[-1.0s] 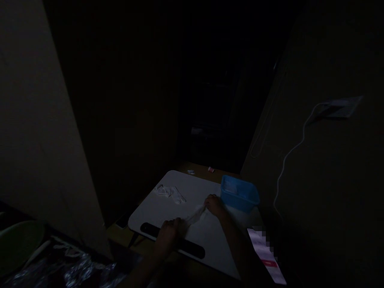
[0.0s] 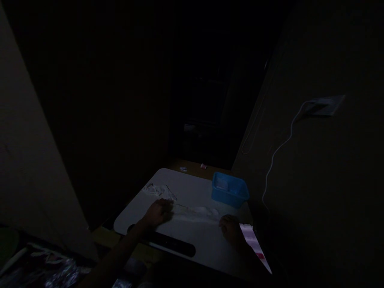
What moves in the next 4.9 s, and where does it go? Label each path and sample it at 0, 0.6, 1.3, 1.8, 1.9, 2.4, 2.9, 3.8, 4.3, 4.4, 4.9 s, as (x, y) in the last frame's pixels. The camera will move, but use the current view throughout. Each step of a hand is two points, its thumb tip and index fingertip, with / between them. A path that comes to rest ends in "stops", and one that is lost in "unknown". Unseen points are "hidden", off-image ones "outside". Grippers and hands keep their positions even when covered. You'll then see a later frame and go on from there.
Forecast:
right hand: (225, 225)/(218, 225) (210, 227)/(210, 215) (212, 227)/(215, 216) (211, 227)/(211, 216) (211, 227)/(211, 216) (204, 223)/(207, 212) (187, 218)/(189, 208) (213, 221)/(216, 211) (205, 222)/(204, 212) stops

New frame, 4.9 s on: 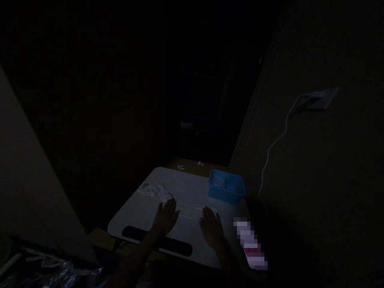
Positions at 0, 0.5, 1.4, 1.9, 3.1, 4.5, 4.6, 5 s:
left hand: (178, 212)/(178, 202) (176, 213)/(177, 203) (175, 213)/(176, 202) (207, 219)/(208, 208) (175, 209)/(176, 199) (176, 209)/(177, 198) (179, 209)/(180, 197) (211, 219)/(212, 210)
right hand: (201, 220)/(202, 209) (182, 217)/(184, 206) (212, 217)/(212, 209) (213, 216)/(213, 208) (212, 215)/(215, 207) (211, 216)/(210, 209) stops

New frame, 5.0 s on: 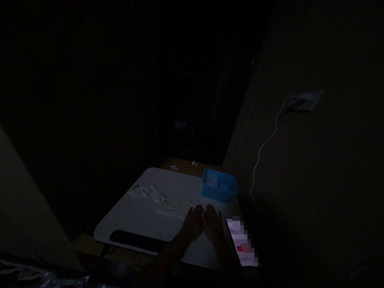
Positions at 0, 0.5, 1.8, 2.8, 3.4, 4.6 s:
left hand: (204, 219)/(205, 210) (178, 210)/(177, 202) unknown
right hand: (205, 215)/(204, 208) (205, 216)/(203, 210) (203, 215)/(204, 207) (191, 215)/(191, 205) (202, 213)/(203, 205) (203, 214)/(204, 206)

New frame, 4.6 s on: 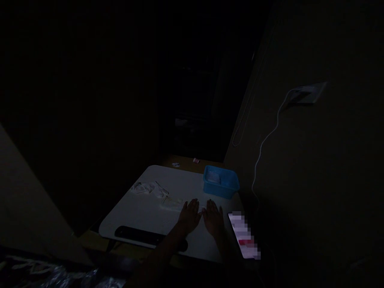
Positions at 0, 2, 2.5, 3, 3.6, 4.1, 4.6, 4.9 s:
white plastic bag: (186, 206) (187, 207) (187, 207) (182, 214) (181, 216) (180, 224) (185, 230) (188, 234)
left hand: (201, 213)/(199, 203) (167, 204)/(171, 200) (169, 208)/(169, 206) unknown
right hand: (205, 210)/(205, 202) (204, 211)/(205, 203) (204, 211)/(205, 203) (201, 207)/(199, 198) (173, 237)/(172, 216) (178, 240)/(174, 236) (181, 255)/(180, 247) (193, 236)/(191, 238)

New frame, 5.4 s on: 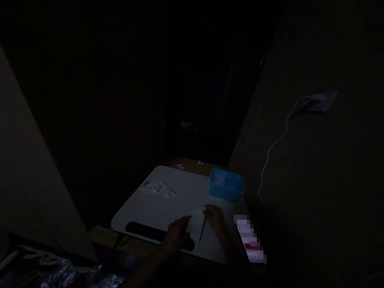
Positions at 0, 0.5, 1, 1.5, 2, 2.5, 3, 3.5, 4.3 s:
white plastic bag: (196, 225) (196, 225) (197, 222) (200, 220) (201, 221) (199, 221) (201, 220) (204, 219) (199, 220)
left hand: (185, 233)/(191, 216) (198, 262)/(205, 239) (194, 251)/(199, 236) (199, 233)/(199, 218) stops
right hand: (204, 209)/(202, 208) (206, 211)/(205, 213) (207, 212)/(206, 209) (198, 220)/(196, 208) (205, 219)/(204, 208) (196, 223)/(194, 210) (206, 220)/(205, 208) (216, 218)/(214, 209) (203, 219)/(202, 207)

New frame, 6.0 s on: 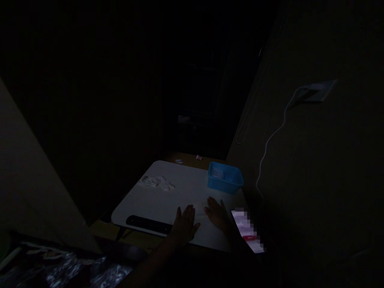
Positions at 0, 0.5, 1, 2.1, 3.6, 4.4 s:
left hand: (199, 224)/(196, 211) (199, 224)/(196, 211) (198, 226)/(196, 212) (198, 220)/(196, 211) (192, 212)/(195, 212) (196, 219)/(198, 220)
right hand: (205, 208)/(206, 199) (200, 212)/(199, 200) (195, 217)/(193, 206) (203, 213)/(202, 201) (207, 212)/(206, 202) (210, 212)/(208, 201)

